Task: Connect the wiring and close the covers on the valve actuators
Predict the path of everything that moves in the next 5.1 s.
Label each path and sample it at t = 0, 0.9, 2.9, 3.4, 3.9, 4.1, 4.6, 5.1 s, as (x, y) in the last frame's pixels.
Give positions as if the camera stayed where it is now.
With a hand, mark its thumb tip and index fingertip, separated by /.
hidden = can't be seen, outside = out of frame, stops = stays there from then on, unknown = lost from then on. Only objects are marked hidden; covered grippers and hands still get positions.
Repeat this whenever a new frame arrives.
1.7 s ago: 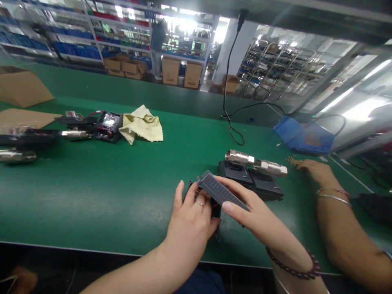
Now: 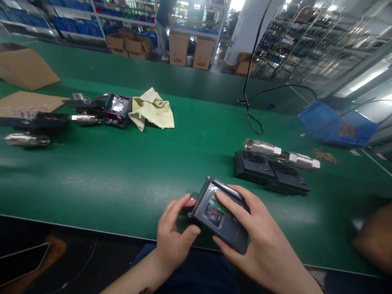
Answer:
dark gray valve actuator with metal valve: (219, 214) (218, 264) (257, 161) stops
dark gray valve actuator with metal valve: (118, 110) (118, 110) (111, 105) (124, 119) (170, 180) (201, 202) (231, 213) (229, 199)
pale yellow cloth: (152, 110) (152, 110) (152, 110) (156, 112) (187, 142) (197, 148) stops
left hand: (194, 224)/(189, 194) outside/(205, 240) (131, 124)/(125, 117) (138, 147)/(137, 144) (186, 207)/(195, 205) (221, 229)/(231, 224) (207, 183)/(199, 186) (179, 177)/(184, 173)
right hand: (222, 230)/(217, 196) outside/(214, 249) unknown

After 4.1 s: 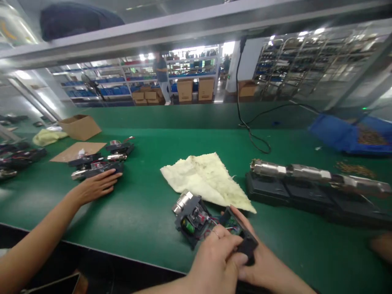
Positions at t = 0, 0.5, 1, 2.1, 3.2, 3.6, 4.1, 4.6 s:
dark gray valve actuator with metal valve: (207, 224) (236, 231) (223, 216) (233, 211) (257, 225) (262, 223) (253, 217) (247, 214)
left hand: (234, 258)/(244, 252) (215, 207)/(210, 211) (188, 201)/(194, 198) (206, 198)/(214, 204) (240, 193)/(252, 206) (247, 207)/(244, 222) (242, 217)/(241, 224) (250, 252)/(252, 247)
right hand: (235, 271)/(232, 209) (266, 222)/(243, 220) (251, 183)/(232, 183) (243, 179)/(225, 183) (242, 180)/(230, 185) (242, 181)/(234, 184) (243, 182)/(233, 185) (244, 183)/(230, 184)

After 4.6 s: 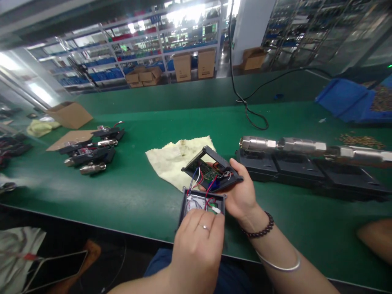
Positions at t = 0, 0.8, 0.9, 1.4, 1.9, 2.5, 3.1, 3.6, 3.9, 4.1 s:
dark gray valve actuator with metal valve: (207, 189) (210, 191) (210, 192) (213, 195) (210, 202) (207, 200) (204, 207) (203, 213) stops
left hand: (219, 225)/(225, 220) (209, 210)/(199, 187) (207, 212)/(192, 186) (213, 215)/(209, 194) (212, 216)/(217, 203) (214, 222)/(219, 216) (202, 217)/(174, 193) (211, 224)/(171, 199) stops
right hand: (226, 160)/(210, 163) (225, 161)/(209, 163) (225, 161)/(209, 164) (232, 174)/(212, 169) (225, 191)/(214, 177) (231, 198)/(217, 181) (203, 225)/(205, 190) (206, 231)/(198, 199) (208, 231)/(196, 200) (210, 228)/(197, 198)

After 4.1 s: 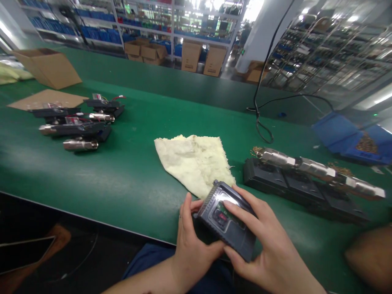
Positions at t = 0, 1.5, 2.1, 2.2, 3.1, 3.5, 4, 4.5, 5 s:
dark gray valve actuator with metal valve: (225, 220) (224, 272) (228, 275) (228, 276) (227, 272) (225, 275) (228, 270) (226, 270) (223, 238)
left hand: (226, 232)/(188, 196) outside/(217, 241) outside/(209, 224) outside/(208, 224) outside/(214, 249) outside/(213, 249) outside/(215, 248) outside/(212, 247) (224, 231)/(208, 207)
right hand: (231, 237)/(224, 205) outside/(224, 247) outside/(244, 237) outside/(243, 238) outside/(231, 239) outside/(232, 234) outside/(233, 240) outside/(228, 246) (236, 272)/(235, 201)

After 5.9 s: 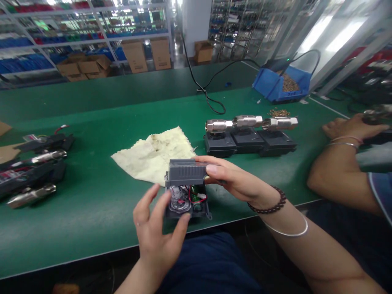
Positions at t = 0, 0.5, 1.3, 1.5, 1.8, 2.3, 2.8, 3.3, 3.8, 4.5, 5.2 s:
dark gray valve actuator with metal valve: (187, 186) (191, 183) (190, 199) (190, 203) (190, 206) (189, 206) (188, 213) (195, 236) (199, 248) stops
left hand: (182, 209)/(173, 189) (199, 202)/(203, 199) (174, 226)/(163, 215) (181, 238)/(160, 186) (181, 235)/(168, 185) (188, 243)/(167, 182) (180, 239)/(171, 186) (186, 264)/(177, 220) (192, 279)/(182, 233) (191, 272)/(183, 230) (186, 272)/(182, 229)
right hand: (202, 169)/(188, 163) (204, 190)/(192, 164) (199, 233)/(200, 174) (198, 234)/(196, 177) (195, 231)/(194, 180) (195, 228)/(191, 181) (199, 228)/(192, 186) (206, 269)/(197, 216) (209, 279)/(198, 227) (207, 284)/(197, 228) (211, 290)/(198, 220)

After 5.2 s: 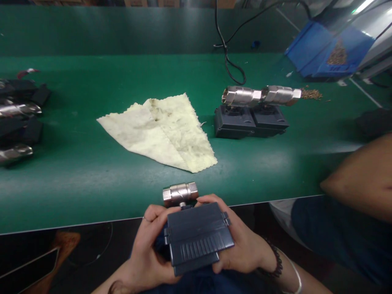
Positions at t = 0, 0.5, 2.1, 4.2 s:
dark gray valve actuator with metal valve: (197, 233) (198, 232) (206, 166) hidden
dark gray valve actuator with metal valve: (273, 113) (273, 113) (284, 109) hidden
dark gray valve actuator with metal valve: (15, 140) (15, 140) (15, 140) (1, 154)
left hand: (180, 251)/(180, 213) (189, 248)/(182, 214) (201, 181)/(219, 174) outside
right hand: (209, 279)/(198, 205) (209, 264)/(199, 205) (241, 130)/(233, 124) unknown

